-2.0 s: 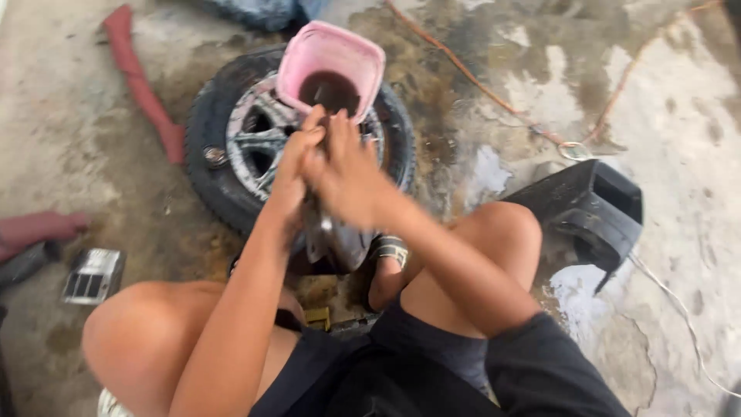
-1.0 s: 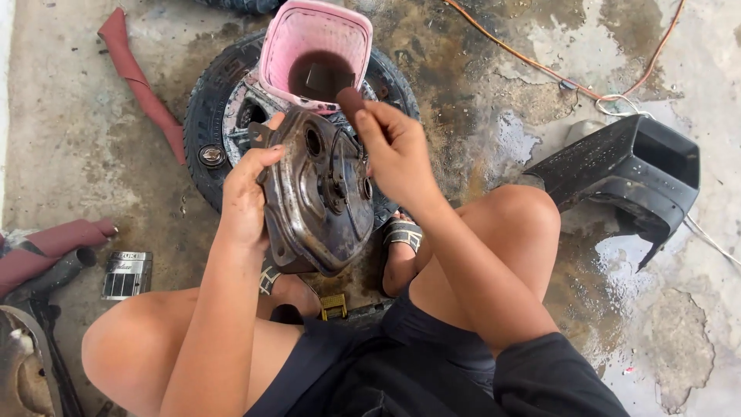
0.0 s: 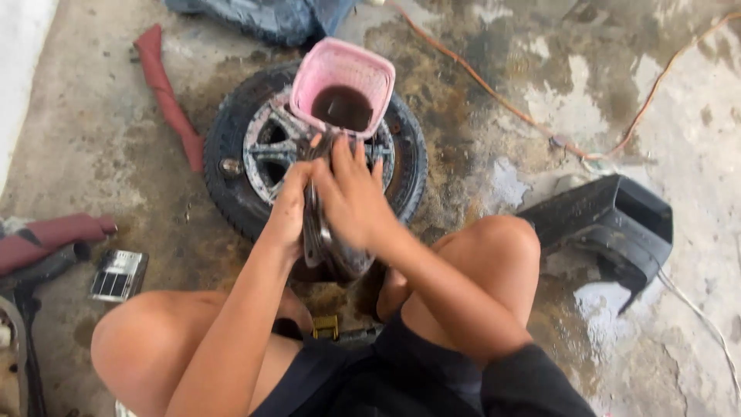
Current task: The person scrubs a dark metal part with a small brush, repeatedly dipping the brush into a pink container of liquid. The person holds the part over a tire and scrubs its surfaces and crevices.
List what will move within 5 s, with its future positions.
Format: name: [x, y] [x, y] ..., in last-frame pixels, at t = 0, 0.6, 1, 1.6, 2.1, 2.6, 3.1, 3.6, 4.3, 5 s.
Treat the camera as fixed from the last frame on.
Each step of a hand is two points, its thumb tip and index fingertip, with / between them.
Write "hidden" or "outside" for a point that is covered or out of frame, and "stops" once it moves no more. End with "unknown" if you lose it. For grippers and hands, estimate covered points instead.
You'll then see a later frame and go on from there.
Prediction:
dark metal part: [324, 226] [303, 221] [325, 217] [313, 237] [305, 234] [300, 246] [302, 243] [326, 202] [346, 162] [352, 165]
small piece of reddish-brown sandpaper: [337, 139] [322, 138] [334, 128] [324, 138] [330, 140] [316, 145] [322, 143] [339, 118] [343, 103] [345, 124]
left hand: [329, 172]/[341, 168] [304, 145]/[329, 151] [318, 157]/[334, 168] [307, 149]/[338, 153] [308, 156]/[320, 131] [312, 173]/[330, 155] [312, 158]/[322, 133] [289, 178]/[304, 147] [290, 156]/[320, 140] [325, 165]/[336, 133]
right hand: [308, 165]/[337, 140] [290, 181]/[314, 141] [301, 162]/[326, 137] [299, 174]/[315, 142] [293, 191]/[304, 143] [286, 211]/[286, 168] [327, 157]/[329, 124] [351, 121]/[341, 105] [361, 123]/[344, 103] [367, 154]/[348, 128]

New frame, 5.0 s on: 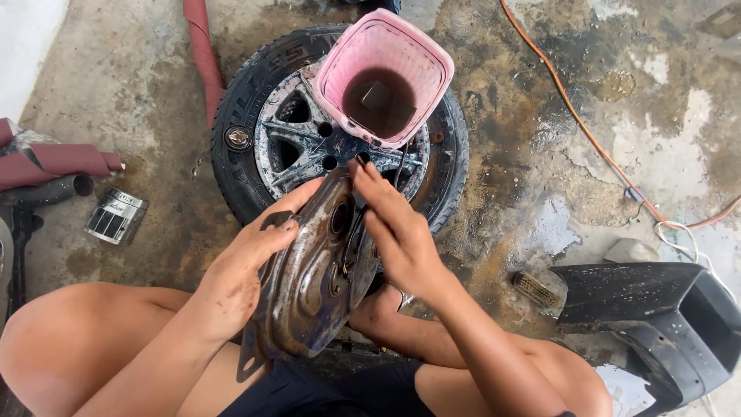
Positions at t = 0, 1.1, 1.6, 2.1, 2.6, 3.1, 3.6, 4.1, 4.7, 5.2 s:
dark metal part: [315, 266] [283, 287] [286, 283] [286, 290] [292, 285] [291, 285] [289, 283] [277, 292] [307, 264] [304, 273]
small piece of reddish-brown sandpaper: [354, 167] [332, 188] [318, 178] [324, 177] [331, 177] [333, 173] [330, 190] [338, 195] [363, 153] [363, 176]
left hand: [276, 256]/[309, 213] [284, 223]/[326, 173] [265, 218]/[305, 170] [269, 220]/[315, 170] [277, 219]/[322, 179] [282, 214]/[323, 171] [295, 219]/[323, 182] [276, 212]/[328, 160] [290, 216]/[330, 170] [301, 231]/[334, 183]
right hand: [370, 213]/[357, 173] [313, 306]/[306, 213] [310, 302]/[311, 186] [319, 289]/[327, 180] [325, 301]/[340, 182] [339, 230]/[327, 183] [327, 257]/[312, 206] [319, 252]/[308, 204] [378, 173]/[358, 156] [334, 198]/[350, 157]

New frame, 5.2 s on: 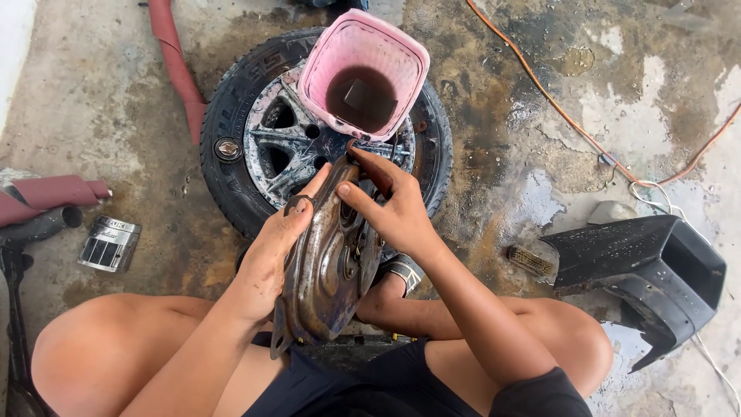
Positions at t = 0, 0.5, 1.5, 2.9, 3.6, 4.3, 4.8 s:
dark metal part: [329, 255] [329, 255] [316, 270] [307, 280] [302, 277] [302, 275] [312, 265]
small piece of reddish-brown sandpaper: [366, 162] [358, 151] [358, 155] [340, 156] [328, 175] [335, 148] [353, 150]
left hand: [323, 214]/[343, 170] [322, 218]/[339, 176] [305, 204]/[334, 167] [308, 212]/[328, 170] [307, 207]/[332, 171] [311, 230]/[323, 175] [302, 208]/[328, 165]
right hand: [342, 185]/[351, 146] [355, 173]/[354, 146] [324, 267]/[343, 163] [300, 262]/[329, 158] [295, 315]/[328, 187] [303, 251]/[323, 153] [323, 246]/[342, 155]

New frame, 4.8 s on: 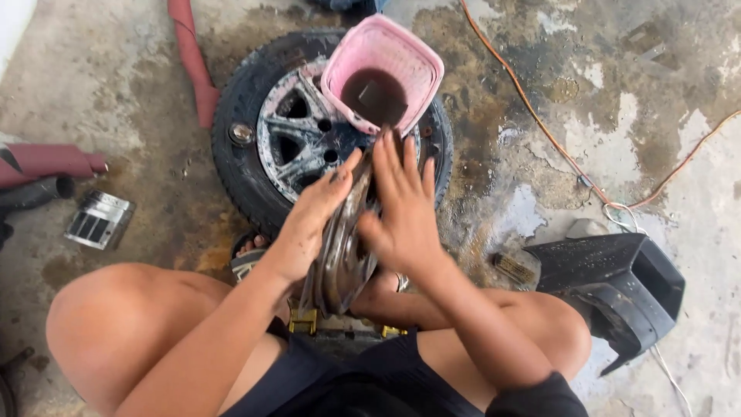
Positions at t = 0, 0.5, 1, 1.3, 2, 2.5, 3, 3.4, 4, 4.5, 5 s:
dark metal part: [345, 241] [342, 242] [341, 243] [350, 228] [365, 223] [366, 219] [355, 223] [363, 222] [362, 224] [357, 225] [352, 230]
small piece of reddish-brown sandpaper: [391, 138] [388, 129] [383, 128] [391, 134] [392, 128] [389, 126] [397, 141] [401, 144] [414, 145] [407, 163] [398, 154]
left hand: [345, 185]/[363, 152] [343, 186]/[359, 147] [348, 179]/[361, 146] [345, 176]/[357, 142] [359, 171]/[373, 146] [360, 167]/[374, 139] [352, 160]/[367, 133] [354, 163]/[374, 132] [350, 165]/[368, 137] [345, 172]/[363, 144] [365, 176]/[368, 147]
right hand: [359, 222]/[377, 144] [343, 219]/[371, 133] [344, 215]/[366, 132] [380, 180]/[388, 136] [380, 157]/[387, 126] [395, 156]/[387, 130] [379, 191]/[380, 147] [407, 168]/[397, 158] [404, 151]/[399, 133] [394, 170]/[390, 156] [396, 174]/[377, 149]

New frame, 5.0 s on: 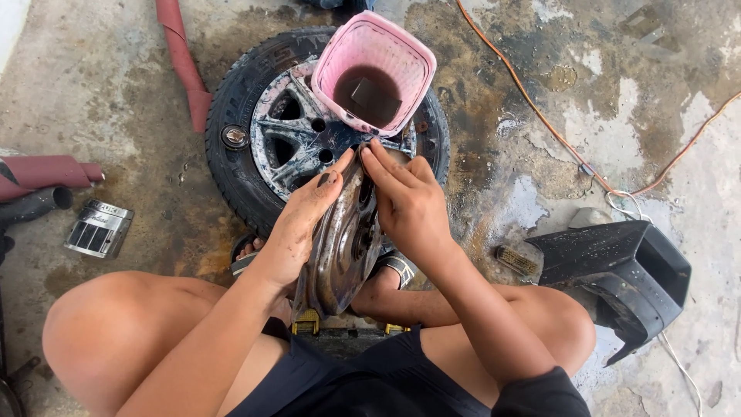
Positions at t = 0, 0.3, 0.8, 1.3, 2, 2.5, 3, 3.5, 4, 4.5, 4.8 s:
small piece of reddish-brown sandpaper: [388, 156] [379, 166] [379, 158] [380, 162] [381, 160] [380, 165] [378, 169] [379, 168] [379, 167] [375, 160] [373, 166]
left hand: [353, 182]/[357, 151] [335, 171]/[358, 141] [341, 173]/[355, 136] [345, 181]/[358, 146] [343, 209]/[357, 153] [333, 206]/[352, 147] [335, 205]/[356, 140] [341, 216]/[359, 158] [342, 207]/[355, 146] [349, 213]/[365, 157] [346, 211]/[363, 157]
right hand: [388, 177]/[366, 153] [389, 196]/[357, 168] [392, 189]/[360, 161] [384, 193]/[358, 161] [384, 195]/[360, 157] [382, 202]/[363, 163] [381, 206]/[357, 168] [383, 204]/[353, 168] [381, 200]/[355, 161] [375, 192]/[356, 152] [387, 209]/[356, 172]

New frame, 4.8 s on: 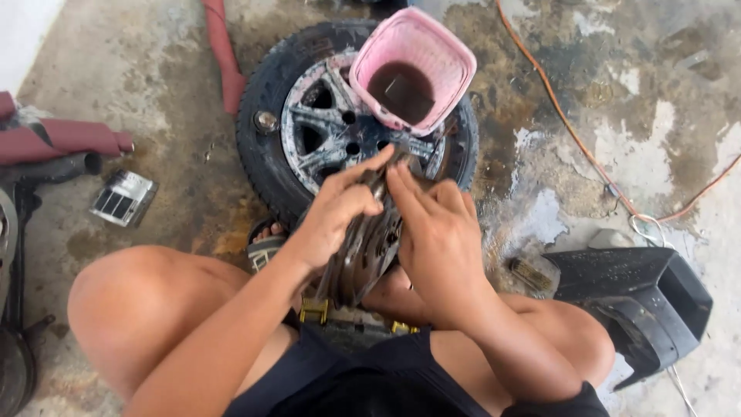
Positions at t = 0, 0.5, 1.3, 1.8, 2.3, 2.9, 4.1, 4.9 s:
dark metal part: [365, 237] [364, 237] [364, 238] [364, 223] [365, 225] [353, 227] [360, 229] [361, 224]
small piece of reddish-brown sandpaper: [410, 169] [419, 169] [413, 178] [417, 160] [416, 168] [407, 192] [419, 196] [418, 197]
left hand: [377, 211]/[399, 159] [364, 202]/[388, 148] [369, 195]/[378, 195] [378, 202]/[400, 179] [375, 190]/[394, 177] [372, 201]/[373, 198] [378, 181]/[403, 144] [373, 172]/[388, 145]
right hand: [419, 213]/[392, 173] [416, 203]/[401, 157] [410, 224]/[396, 177] [410, 205]/[408, 150] [397, 211]/[402, 163] [389, 237]/[387, 189] [339, 279]/[390, 195] [356, 296]/[392, 197]

